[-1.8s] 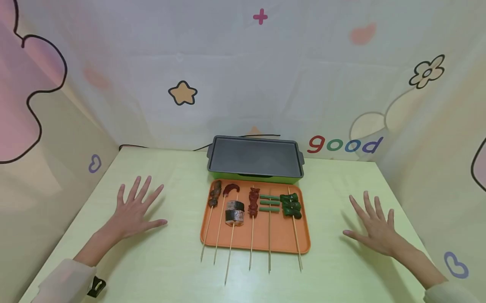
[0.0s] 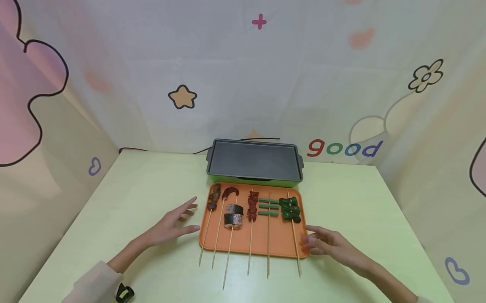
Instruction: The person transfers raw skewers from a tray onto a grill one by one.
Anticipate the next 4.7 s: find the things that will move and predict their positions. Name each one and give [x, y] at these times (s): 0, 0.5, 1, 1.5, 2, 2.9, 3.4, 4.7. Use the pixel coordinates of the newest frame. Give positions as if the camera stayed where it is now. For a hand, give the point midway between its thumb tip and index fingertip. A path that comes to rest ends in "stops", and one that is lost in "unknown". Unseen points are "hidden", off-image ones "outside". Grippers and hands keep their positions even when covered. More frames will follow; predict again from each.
green pepper skewer: [290, 210] [290, 210] [290, 210] [290, 209] [290, 209] [295, 209] [293, 206] [293, 162]
left hand: [204, 207] [209, 211] [210, 214] stops
right hand: [305, 226] [301, 236] [296, 241] [297, 242] [297, 244] [302, 244] [301, 245] [295, 201]

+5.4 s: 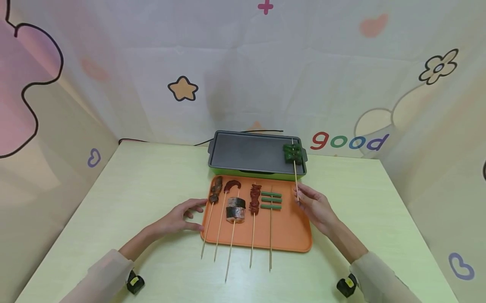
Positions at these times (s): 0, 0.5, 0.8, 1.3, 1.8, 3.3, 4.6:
green bean skewer: [271, 201] [271, 201] [271, 201] [271, 201] [271, 201] [272, 192] [272, 165]
right hand: [297, 185] [297, 193] [297, 209] [286, 232] [280, 241] [278, 243] [274, 217]

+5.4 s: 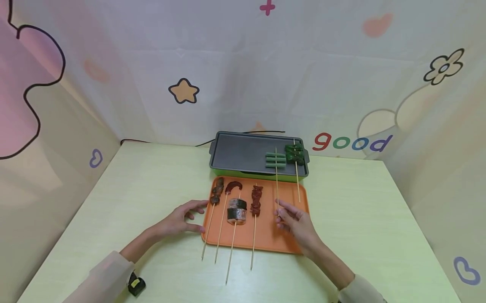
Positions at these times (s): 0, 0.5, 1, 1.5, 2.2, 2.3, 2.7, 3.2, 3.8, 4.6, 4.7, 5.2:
red meat skewer: [257, 201] [257, 201] [257, 201] [256, 201] [256, 200] [256, 200] [253, 201] [247, 188] [256, 160] [254, 153] [256, 152] [258, 148]
right hand: [278, 202] [279, 212] [263, 245] [254, 246] [257, 246] [259, 246] [262, 246] [260, 243] [257, 211] [255, 190] [256, 188] [259, 184]

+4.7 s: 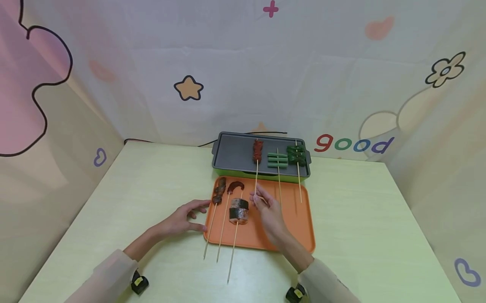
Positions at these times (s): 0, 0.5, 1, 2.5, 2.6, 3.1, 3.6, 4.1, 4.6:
left hand: [215, 211] [215, 210] [215, 211] [209, 223] [210, 225] [211, 227] [216, 230] [216, 234] [213, 237]
right hand: [258, 188] [261, 185] [259, 197] [311, 219] stops

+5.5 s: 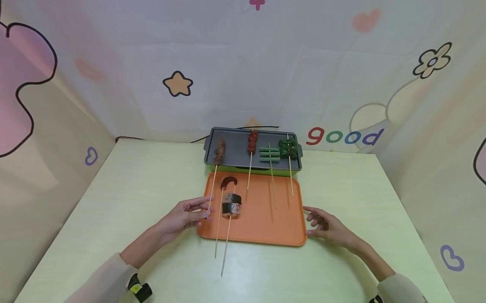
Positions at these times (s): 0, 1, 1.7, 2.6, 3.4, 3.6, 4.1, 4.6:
brown meat skewer: [219, 153] [216, 142] stops
curved red sausage skewer: [227, 181] [227, 181] [227, 181] [227, 181] [227, 180] [227, 180] [230, 179] [235, 167]
left hand: [216, 202] [214, 179] [212, 200] [221, 233] [219, 232] [218, 233] [218, 236] [217, 231]

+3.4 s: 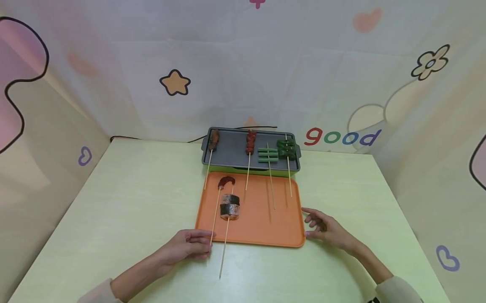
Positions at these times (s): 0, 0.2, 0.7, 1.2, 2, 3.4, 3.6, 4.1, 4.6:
curved red sausage skewer: [225, 181] [225, 180] [228, 180] [233, 168] [226, 140] stops
left hand: [217, 234] [216, 235] [217, 238] [216, 233] [224, 200] [227, 191] [226, 191] [222, 223] [225, 243]

